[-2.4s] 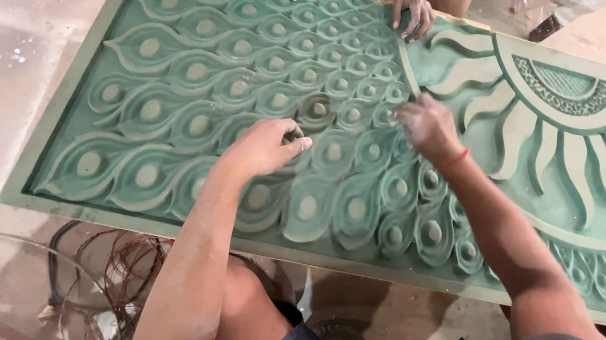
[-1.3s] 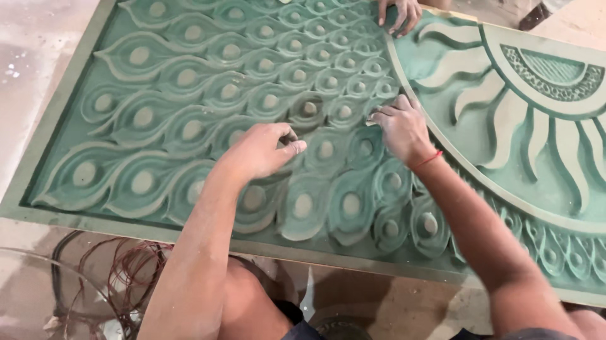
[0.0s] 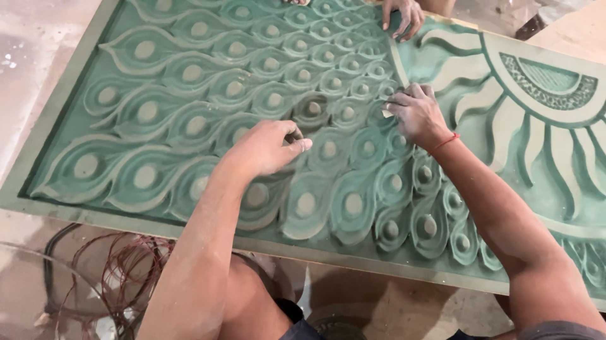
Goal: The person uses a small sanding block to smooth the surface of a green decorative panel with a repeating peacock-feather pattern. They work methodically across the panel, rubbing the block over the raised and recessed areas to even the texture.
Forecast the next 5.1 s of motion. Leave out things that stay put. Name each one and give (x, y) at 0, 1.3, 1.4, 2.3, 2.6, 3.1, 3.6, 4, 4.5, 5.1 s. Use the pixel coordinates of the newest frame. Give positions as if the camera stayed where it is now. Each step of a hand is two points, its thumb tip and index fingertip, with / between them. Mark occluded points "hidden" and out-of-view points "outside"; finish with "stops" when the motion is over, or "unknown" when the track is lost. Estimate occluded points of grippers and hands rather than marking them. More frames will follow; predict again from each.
small folded piece of sandpaper: (388, 111) (397, 111) (390, 111) (382, 111) (385, 111) (382, 106) (414, 88) (392, 96) (398, 99) (386, 111)
right hand: (400, 117)/(386, 110) (394, 112)/(396, 108) (391, 114)/(387, 109) (382, 114)/(386, 99) (378, 112)/(388, 102) (380, 110)/(384, 95) (402, 93)/(412, 88) (382, 101)/(394, 95) (385, 103)/(397, 99) (386, 114)/(390, 107)

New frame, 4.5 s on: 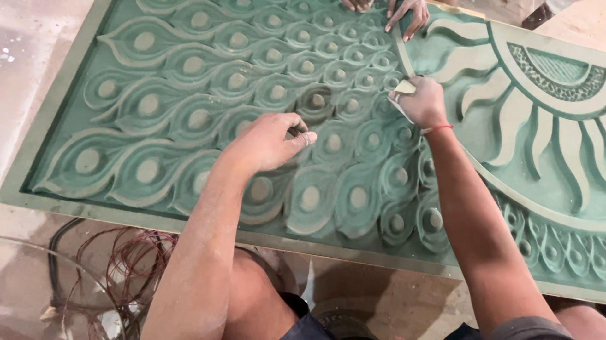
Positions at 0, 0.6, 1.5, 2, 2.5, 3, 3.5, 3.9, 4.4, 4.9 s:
small folded piece of sandpaper: (402, 91) (390, 104) (406, 86) (389, 105) (389, 105) (391, 106) (396, 101) (394, 107) (390, 105) (384, 101)
left hand: (313, 139)/(299, 135) (317, 137)/(303, 135) (315, 137)/(301, 133) (315, 139)/(301, 135) (316, 139)/(302, 135) (315, 140)/(301, 137) (314, 138)/(298, 136) (315, 139)/(300, 137) (312, 138)/(295, 138) (304, 133)/(287, 133)
right hand: (389, 95)/(401, 91) (390, 106)/(394, 99) (413, 86)/(408, 84) (400, 107)/(386, 104) (402, 107)/(388, 102) (399, 106)/(389, 100) (406, 106)/(397, 100) (395, 102)/(397, 102) (394, 103)/(389, 101) (384, 103)/(389, 95)

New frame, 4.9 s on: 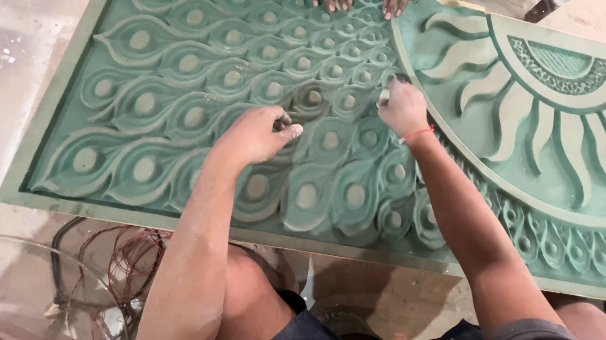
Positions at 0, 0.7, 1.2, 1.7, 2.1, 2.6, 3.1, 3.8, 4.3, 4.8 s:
small folded piece of sandpaper: (383, 97) (429, 74) (411, 78) (388, 80) (421, 64) (394, 86) (386, 87) (400, 85) (408, 83) (406, 67)
left hand: (301, 130)/(285, 130) (291, 119)/(275, 122) (291, 124)/(277, 125) (294, 125)/(279, 127) (296, 123)/(282, 126) (300, 129)/(284, 131) (304, 136)/(289, 136) stops
right hand: (383, 100)/(389, 91) (431, 75)/(427, 65) (406, 80)/(406, 76) (395, 83)/(392, 75) (422, 63)/(416, 59) (402, 94)/(390, 87) (399, 89)/(387, 86) (409, 84)/(401, 82) (418, 81)/(410, 79) (402, 70)/(410, 60)

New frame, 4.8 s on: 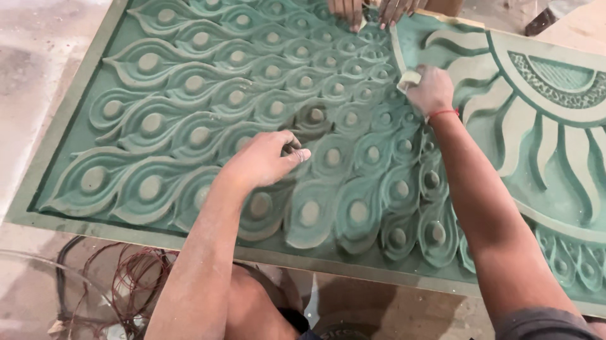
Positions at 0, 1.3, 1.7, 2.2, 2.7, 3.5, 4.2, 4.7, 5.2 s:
small folded piece of sandpaper: (408, 80) (390, 86) (403, 82) (398, 79) (417, 83) (405, 77) (425, 69) (405, 74) (398, 81)
right hand: (403, 83)/(412, 74) (397, 84)/(389, 82) (403, 88)/(407, 76) (402, 79)/(398, 72) (415, 92)/(408, 89) (403, 81)/(408, 79) (419, 71)/(427, 68) (402, 74)/(405, 70) (401, 80)/(397, 78)

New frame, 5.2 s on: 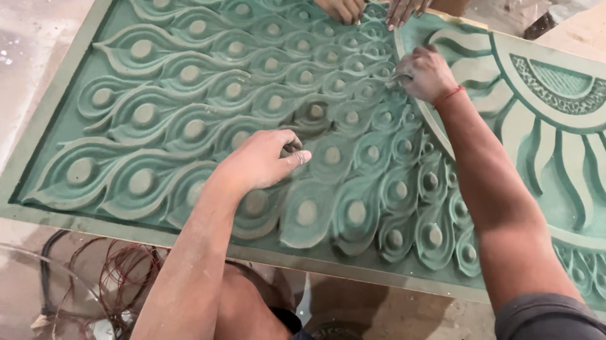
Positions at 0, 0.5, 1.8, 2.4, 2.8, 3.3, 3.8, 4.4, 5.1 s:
small folded piece of sandpaper: (398, 79) (395, 84) (409, 107) (409, 105) (423, 95) (412, 122) (414, 121) (409, 128) (402, 248)
left hand: (308, 157)/(295, 152) (305, 163)/(293, 157) (307, 162)/(296, 155) (318, 165)/(305, 155) (318, 163)/(305, 154) (318, 166)/(305, 157) (319, 167)/(307, 157) (321, 165)/(309, 155) (411, 226)/(405, 215)
right hand: (401, 79)/(397, 77) (401, 87)/(391, 85) (402, 109)/(409, 106) (406, 105)/(412, 94) (420, 99)/(416, 93) (427, 132)/(413, 125) (420, 123)/(416, 119) (417, 127)/(414, 126) (406, 237)/(407, 216)

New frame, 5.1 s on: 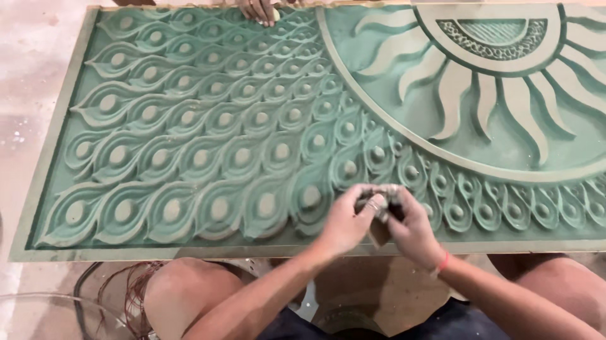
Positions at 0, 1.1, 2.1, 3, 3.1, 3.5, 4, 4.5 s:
small folded piece of sandpaper: (380, 223) (323, 105) (323, 92) (316, 127) (314, 125) (317, 116) (327, 126) (323, 126)
left hand: (380, 201)/(375, 192) (323, 107)/(315, 106) (325, 101)/(320, 89) (318, 107)/(318, 101) (319, 108)/(318, 100) (327, 100)/(324, 92) (329, 101)/(323, 97) (332, 104)/(327, 95)
right hand: (383, 212)/(379, 192) (455, 221)/(458, 195) (391, 263)/(404, 211) (387, 257)/(401, 205) stops

